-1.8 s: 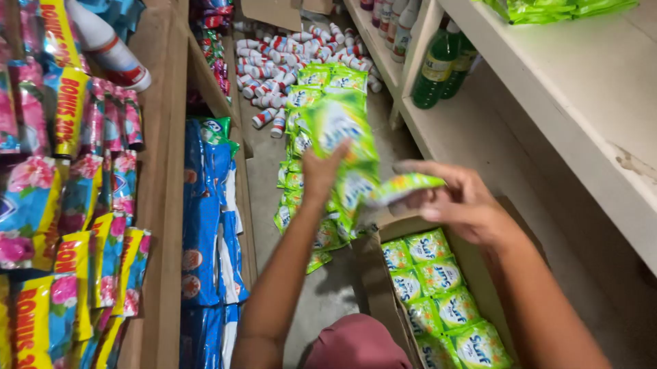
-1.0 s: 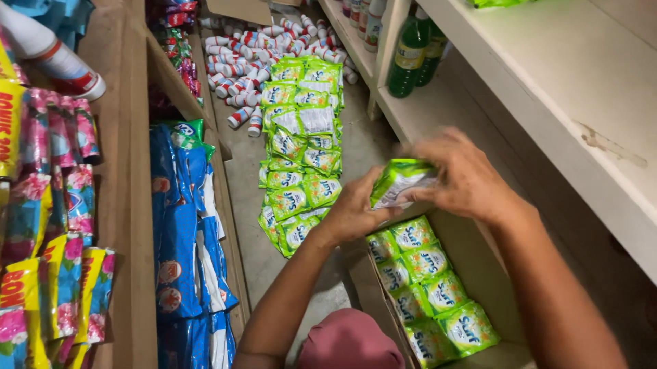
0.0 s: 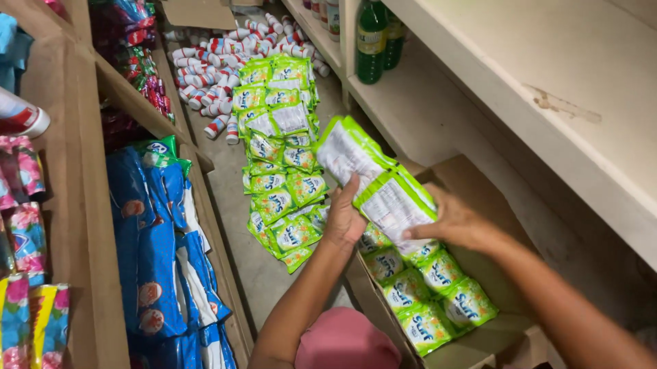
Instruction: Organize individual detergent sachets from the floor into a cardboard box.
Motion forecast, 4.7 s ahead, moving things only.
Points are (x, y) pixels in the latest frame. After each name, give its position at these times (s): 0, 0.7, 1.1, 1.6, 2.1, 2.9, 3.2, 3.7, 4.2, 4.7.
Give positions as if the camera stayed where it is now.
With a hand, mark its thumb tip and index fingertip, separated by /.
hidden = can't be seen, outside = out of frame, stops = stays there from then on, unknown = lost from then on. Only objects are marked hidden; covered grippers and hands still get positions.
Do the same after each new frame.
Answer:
green Surf sachet strip: (376, 184) (383, 171) (385, 171) (421, 222) (433, 228) (415, 238) (409, 230) (406, 248) (409, 256) (404, 253)
left hand: (356, 178)/(364, 164) (373, 163)/(355, 142) (338, 173)/(337, 160) (374, 232)/(401, 215) (395, 257)/(416, 239) (386, 237)/(395, 224) (385, 239)/(391, 226) (391, 262)/(389, 257) (389, 290)/(388, 276) (379, 293)/(379, 292)
right hand: (407, 238)/(410, 200) (448, 203)/(441, 175) (432, 185)/(436, 171) (465, 185)/(459, 178) (462, 210)/(455, 194) (462, 235)/(456, 228) (445, 242)/(441, 237) (441, 260)/(442, 259) (443, 264)/(444, 263) (447, 266)/(447, 265)

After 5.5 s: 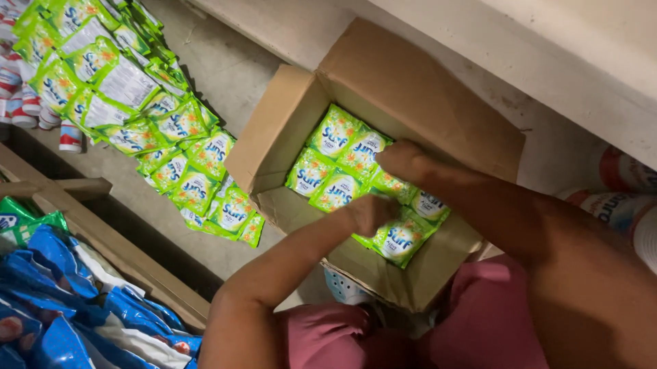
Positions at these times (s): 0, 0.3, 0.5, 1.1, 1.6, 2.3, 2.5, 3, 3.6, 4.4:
green Surf sachet strip: (232, 210) (232, 210) (232, 210) (232, 210) (232, 210) (232, 210) (232, 210) (238, 223) (168, 244) (155, 203)
left hand: (374, 226)/(392, 218) (370, 244)/(374, 238) (371, 217)/(370, 211) (369, 221)/(364, 222) (255, 165)/(272, 159) (194, 242)/(182, 248) (217, 252)/(199, 254) (222, 253)/(214, 251) (112, 279)/(103, 258) (129, 278)/(40, 232)
right hand: (386, 163)/(388, 162) (385, 162)/(387, 160) (378, 164)/(379, 159) (389, 159)/(392, 159) (379, 233)/(355, 221) (353, 224)/(337, 214) (347, 224)/(332, 215) (337, 226)/(322, 217) (160, 286)/(141, 245) outside/(5, 229)

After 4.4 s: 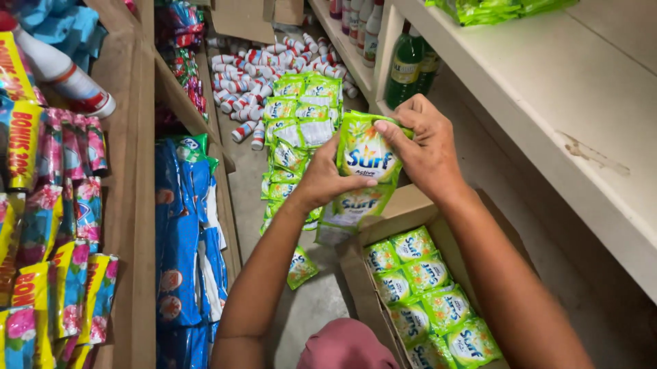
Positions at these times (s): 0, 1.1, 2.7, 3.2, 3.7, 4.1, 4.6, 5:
green Surf sachet strip: (366, 169) (362, 186) hidden (473, 211) (419, 200) (415, 222) (396, 170) (391, 179)
left hand: (373, 184)/(366, 136) (381, 214)/(392, 170) unknown
right hand: (379, 128)/(387, 126) (409, 176)/(391, 173) unknown

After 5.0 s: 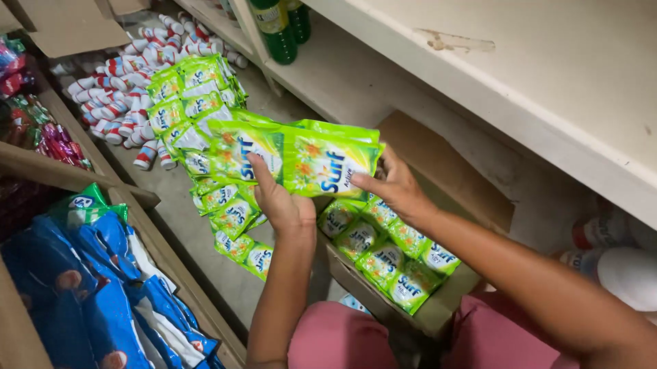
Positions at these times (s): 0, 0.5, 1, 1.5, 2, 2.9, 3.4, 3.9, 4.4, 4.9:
green Surf sachet strip: (295, 157) (349, 150) (355, 177) (365, 187) (371, 216) (364, 232) (319, 252) stops
green Surf sachet strip: (241, 213) (241, 213) (241, 213) (241, 213) (241, 213) (241, 213) (241, 213) (241, 213) (238, 213) (224, 192)
left hand: (255, 156)/(262, 139) (291, 153)/(299, 132) (308, 196)/(330, 176) (327, 185)/(327, 178) (350, 228)/(350, 212) (341, 253)/(342, 248) (363, 217)/(359, 217) (230, 235)/(230, 238) (230, 226)/(220, 237) (219, 183)/(209, 183)
right hand: (356, 172)/(354, 148) (408, 137)/(417, 118) (382, 156)/(399, 130) (402, 164)/(398, 164) (381, 204)/(391, 180) (398, 221)/(386, 209) (393, 221)/(380, 212) (328, 240)/(318, 236) (338, 247)/(327, 245) (305, 218)/(298, 212)

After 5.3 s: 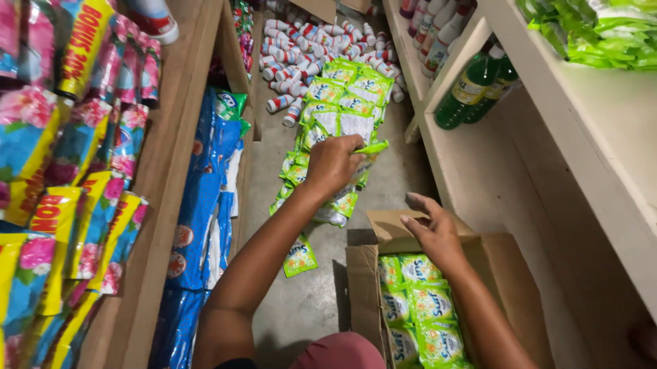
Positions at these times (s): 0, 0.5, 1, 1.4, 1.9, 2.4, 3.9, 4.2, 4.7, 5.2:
green Surf sachet strip: (354, 169) (353, 218) (350, 233) (344, 236) (340, 240) (341, 250) (330, 240) (346, 232) (416, 154) (446, 179)
left hand: (365, 158)/(362, 151) (360, 184)/(355, 176) (339, 190)/(348, 185) (336, 221)/(337, 215) (332, 225)/(332, 222) (319, 226)/(323, 230) (334, 236)/(320, 211) (356, 245)/(356, 221) (452, 153)/(451, 118) (558, 217)/(567, 146)
right hand: (403, 218)/(409, 197) (366, 218)/(363, 205) (370, 212)/(368, 208) (365, 217)/(363, 216) (362, 221)/(362, 228) (367, 222)/(364, 233) (343, 232)/(343, 226) (357, 213)/(355, 208) (435, 224)/(442, 190) (458, 236)/(425, 235)

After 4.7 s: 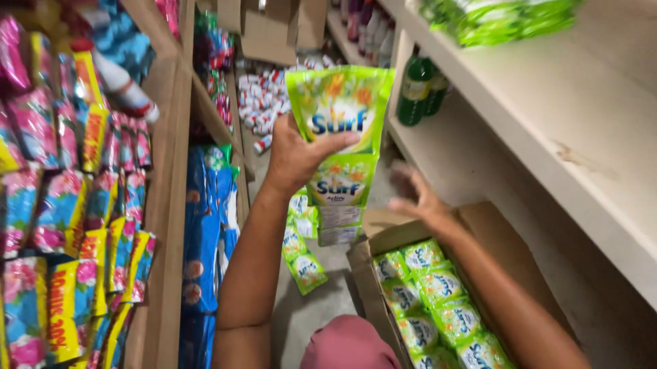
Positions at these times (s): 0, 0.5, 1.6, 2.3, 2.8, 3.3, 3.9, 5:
green Surf sachet strip: (339, 149) (386, 162) (435, 191) (417, 207) (430, 193) (375, 182) (413, 190) (448, 241)
left hand: (355, 140)/(348, 114) (423, 164)/(420, 111) (433, 195)/(409, 153) (394, 176)/(397, 167) (442, 217)/(425, 175) (373, 169)/(362, 156) (337, 196)/(364, 183) (403, 237)/(415, 232)
right hand: (392, 202)/(396, 173) (427, 209)/(402, 217) (442, 189)/(439, 166) (419, 194)/(422, 179) (458, 195)/(448, 159) (422, 212)/(409, 206) (450, 187)/(455, 183) (485, 235)/(507, 222)

